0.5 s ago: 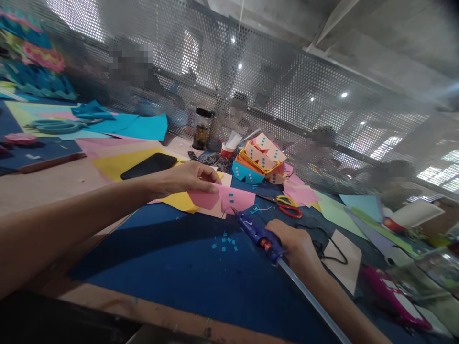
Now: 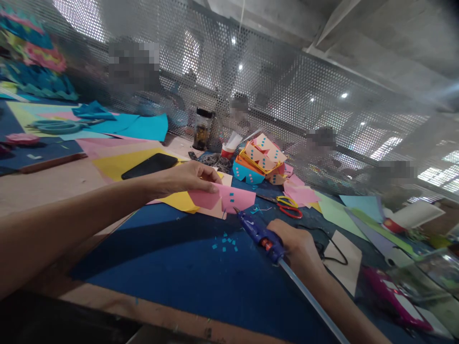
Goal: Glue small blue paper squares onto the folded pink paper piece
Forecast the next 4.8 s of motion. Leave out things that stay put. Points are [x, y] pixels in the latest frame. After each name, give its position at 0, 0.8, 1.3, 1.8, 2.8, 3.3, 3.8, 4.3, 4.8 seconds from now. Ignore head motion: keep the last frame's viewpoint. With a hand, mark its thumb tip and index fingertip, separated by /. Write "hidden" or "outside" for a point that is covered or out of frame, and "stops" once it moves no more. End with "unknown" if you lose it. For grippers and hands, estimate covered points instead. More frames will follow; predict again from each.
folded pink paper piece: [223, 198] [222, 195] [222, 189] [222, 192] [223, 191] [215, 189] stops
blue hot glue gun: [261, 236] [280, 229] [282, 241] [272, 251] [287, 230] [268, 225] [254, 231] stops
small blue paper square: hidden hidden hidden [237, 249] [242, 207] [242, 186] [233, 195] stops
left hand: [220, 191]/[219, 190] [220, 189]/[218, 188] [219, 184]/[219, 183] [219, 186]/[220, 186] [220, 185]/[219, 186] [214, 184]/[212, 183] [214, 182]/[212, 182] [217, 185]/[213, 183] [216, 186]/[213, 184]
right hand: [270, 241]/[268, 243] [268, 236]/[267, 235] [281, 255]/[282, 255] [276, 261]/[283, 267] [275, 239]/[274, 240] [251, 231]/[257, 230] [236, 241]/[248, 233] stops

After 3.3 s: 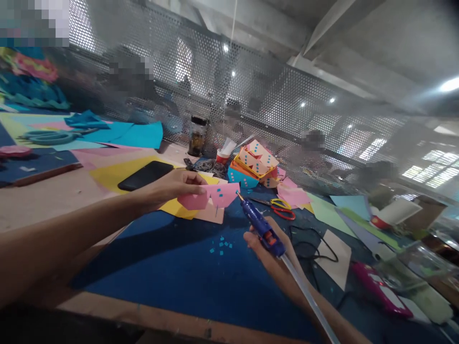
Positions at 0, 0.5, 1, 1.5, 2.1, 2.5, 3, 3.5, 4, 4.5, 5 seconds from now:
blue hot glue gun: [262, 227] [249, 234] [247, 234] [247, 234] [246, 233] [246, 233] [246, 234] [269, 228] [260, 225] [248, 229] [253, 232]
small blue paper square: [237, 191] [229, 200] [227, 199] [227, 199] [228, 200] [228, 200] [228, 200] [229, 202] [230, 197] [230, 194] [230, 191]
right hand: [246, 234]/[252, 232] [233, 244]/[243, 237] [232, 245]/[241, 237] [231, 243]/[241, 238] [229, 245]/[240, 238] [230, 245]/[240, 238] [232, 241]/[241, 239] [247, 232]/[248, 228] [243, 231]/[240, 218] [232, 236]/[231, 212] [235, 239]/[233, 219]

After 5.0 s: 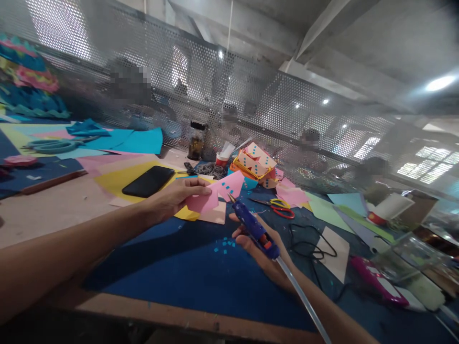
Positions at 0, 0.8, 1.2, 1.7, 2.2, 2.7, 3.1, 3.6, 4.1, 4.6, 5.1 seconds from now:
folded pink paper piece: [217, 191] [228, 214] [229, 216] [229, 216] [239, 211] [231, 192] [231, 196] [235, 198] [236, 201] stops
blue hot glue gun: [255, 228] [287, 202] [288, 203] [285, 204] [294, 203] [299, 201] [261, 222] [248, 231] [245, 233] stops
small blue paper square: [232, 192] [241, 223] [243, 224] [243, 223] [250, 218] [244, 194] [244, 198] [248, 202] [248, 204] stops
left hand: [215, 191]/[211, 191] [225, 214]/[222, 210] [225, 215]/[225, 212] [224, 214]/[223, 213] [221, 208]/[218, 208] [216, 194]/[213, 197] [217, 198]/[216, 200] [219, 205]/[221, 202] stops
right hand: [239, 236]/[235, 217] [262, 207]/[267, 210] [263, 207]/[268, 210] [260, 208]/[264, 211] [269, 205]/[271, 209] [276, 202]/[273, 207] [250, 231]/[251, 228] [240, 236]/[245, 237] [243, 242]/[246, 240] [246, 242]/[245, 241] [248, 244]/[246, 241]

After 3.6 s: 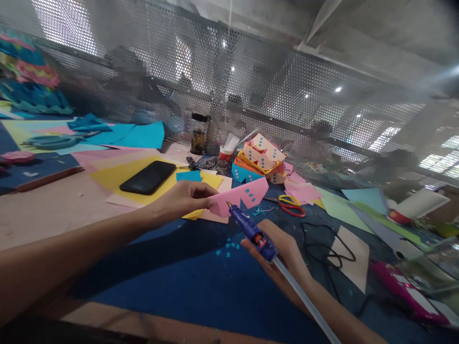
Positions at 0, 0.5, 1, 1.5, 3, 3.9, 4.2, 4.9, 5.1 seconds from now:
blue hot glue gun: [253, 233] [250, 235] [249, 236] [249, 236] [249, 235] [264, 227] [273, 222] [273, 244] [272, 246]
right hand: [244, 239]/[249, 240] [248, 246]/[251, 244] [251, 245]/[250, 244] [253, 247]/[251, 244] [256, 246]/[256, 249] [251, 239]/[252, 238] [259, 235]/[256, 234] [276, 264]/[286, 264] [276, 267]/[287, 266]

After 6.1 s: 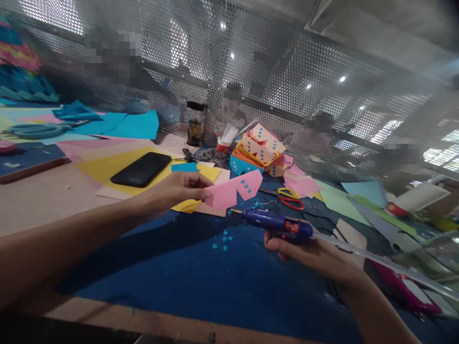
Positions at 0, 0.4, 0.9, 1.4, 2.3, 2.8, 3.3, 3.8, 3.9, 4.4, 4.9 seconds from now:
folded pink paper piece: [234, 188] [239, 198] [237, 194] [233, 186] [238, 188] [242, 189] [243, 189] [242, 192] [241, 192] [241, 189] [241, 185]
blue hot glue gun: [278, 225] [271, 222] [271, 222] [269, 228] [268, 221] [265, 222] [264, 225] [263, 226] [264, 226] [268, 224] [271, 223]
small blue paper square: [249, 190] [255, 201] [252, 195] [248, 184] [255, 184] [259, 185] [261, 187] [260, 190] [259, 190] [258, 187] [257, 184]
small blue paper square: [229, 212] [223, 206] [224, 206] [222, 223] [217, 209] [220, 207] [219, 207] [221, 204] [222, 204] [224, 201] [227, 197]
left hand: [215, 197]/[216, 192] [219, 203]/[220, 200] [217, 200]/[220, 197] [213, 195]/[216, 190] [218, 208]/[228, 194] [220, 212]/[232, 194] [218, 212]/[231, 195] [218, 213]/[229, 196] [218, 212]/[228, 195] [216, 210]/[226, 193] [217, 201]/[223, 192]
right hand: [268, 244]/[267, 243] [260, 241]/[256, 238] [259, 242]/[254, 240] [260, 251]/[261, 250] [256, 242]/[251, 240] [254, 240]/[250, 238] [252, 241]/[249, 238] [251, 242]/[249, 238] [251, 243]/[249, 238] [254, 242]/[251, 239] [257, 238]/[253, 235]

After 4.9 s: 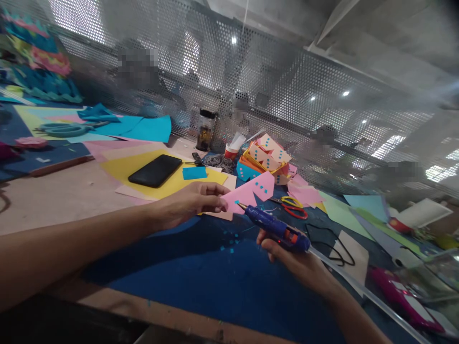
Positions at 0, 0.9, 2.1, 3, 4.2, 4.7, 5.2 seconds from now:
folded pink paper piece: [250, 191] [250, 194] [250, 196] [249, 195] [249, 198] stops
blue hot glue gun: [278, 228] [258, 239] [251, 240] [253, 241] [249, 243] [247, 245] [246, 247]
small blue paper square: [265, 191] [264, 194] [265, 196] [263, 196] [264, 200] [263, 203] [261, 204]
left hand: [229, 205]/[233, 197] [230, 205]/[233, 202] [230, 206]/[233, 202] [230, 205]/[233, 202] [233, 204]/[232, 204] [236, 204]/[227, 207] [236, 206]/[226, 207]
right hand: [264, 242]/[260, 239] [275, 236]/[261, 229] [271, 233]/[261, 225] [271, 232]/[263, 224] [267, 234]/[260, 225] [263, 236]/[257, 226] [263, 236]/[256, 227]

